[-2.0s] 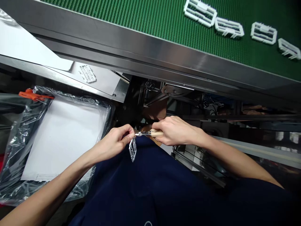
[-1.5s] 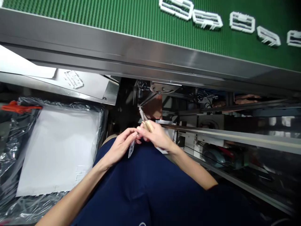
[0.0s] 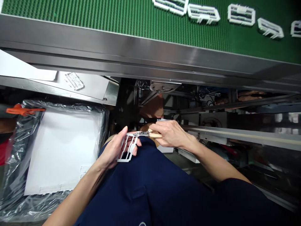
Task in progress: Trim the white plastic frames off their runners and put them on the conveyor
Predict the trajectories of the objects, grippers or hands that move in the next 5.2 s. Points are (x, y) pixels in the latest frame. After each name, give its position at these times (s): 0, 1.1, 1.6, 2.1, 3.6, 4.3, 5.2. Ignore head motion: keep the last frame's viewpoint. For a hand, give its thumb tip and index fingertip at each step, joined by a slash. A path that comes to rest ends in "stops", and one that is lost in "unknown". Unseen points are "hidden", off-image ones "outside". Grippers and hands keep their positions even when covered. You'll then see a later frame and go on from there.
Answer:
wooden-handled cutting pliers: (149, 134) (147, 129) (151, 125) (152, 126) (149, 126) (148, 124) (148, 123)
white plastic frame: (127, 148) (128, 131) (135, 124) (136, 124) (133, 124) (132, 123) (133, 121)
left hand: (128, 128)/(141, 143) (121, 116)/(135, 115) (129, 135)/(130, 140) (131, 134)/(132, 138) (129, 136)/(130, 140) (128, 135)/(130, 138) (129, 133)/(129, 133)
right hand: (154, 134)/(154, 135) (138, 137)/(143, 135) (139, 132)/(145, 131) (140, 133)/(145, 132) (138, 132)/(143, 131) (137, 131)/(142, 130) (138, 130)/(142, 129)

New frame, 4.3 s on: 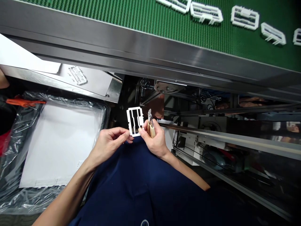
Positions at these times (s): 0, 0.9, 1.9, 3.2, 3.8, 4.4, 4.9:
wooden-handled cutting pliers: (151, 124) (151, 123) (150, 122) (149, 124) (148, 123) (147, 122) (142, 121)
right hand: (140, 130)/(144, 129) (141, 129)/(145, 128) (140, 128)/(144, 127) (140, 130)/(143, 129) (139, 128)/(143, 128) (140, 128)/(143, 127) (137, 127)/(138, 126)

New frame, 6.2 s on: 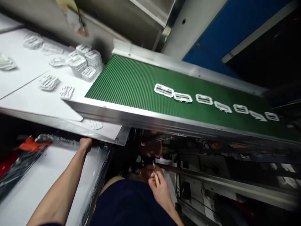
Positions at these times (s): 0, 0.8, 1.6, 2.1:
wooden-handled cutting pliers: (156, 174) (130, 142) (116, 122) (115, 126)
left hand: (93, 132)/(93, 134) outside outside outside
right hand: (151, 178)/(152, 178) (127, 149)/(132, 140) (115, 126)/(122, 122) (109, 128)/(118, 123)

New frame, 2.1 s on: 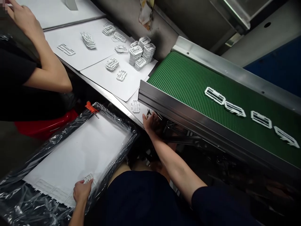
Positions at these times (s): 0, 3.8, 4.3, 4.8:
white plastic frame: (88, 180) hidden (218, 181) outside

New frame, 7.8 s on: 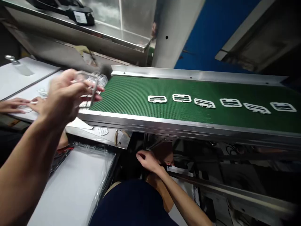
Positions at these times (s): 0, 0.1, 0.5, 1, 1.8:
wooden-handled cutting pliers: (120, 136) (120, 136) (115, 135) (130, 151) (138, 159)
white plastic frame: (87, 90) (79, 130) (68, 192) (87, 177) (114, 170)
right hand: (138, 155)/(136, 156) (126, 145)/(127, 144) (112, 143)/(120, 132) (131, 159)/(129, 156) (134, 167)/(135, 164)

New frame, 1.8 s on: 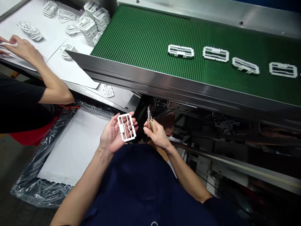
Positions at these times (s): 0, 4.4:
wooden-handled cutting pliers: (151, 121) (184, 157)
left hand: (120, 116)/(133, 113) (186, 156)/(180, 153)
right hand: (144, 128)/(145, 127) (177, 169)/(177, 161)

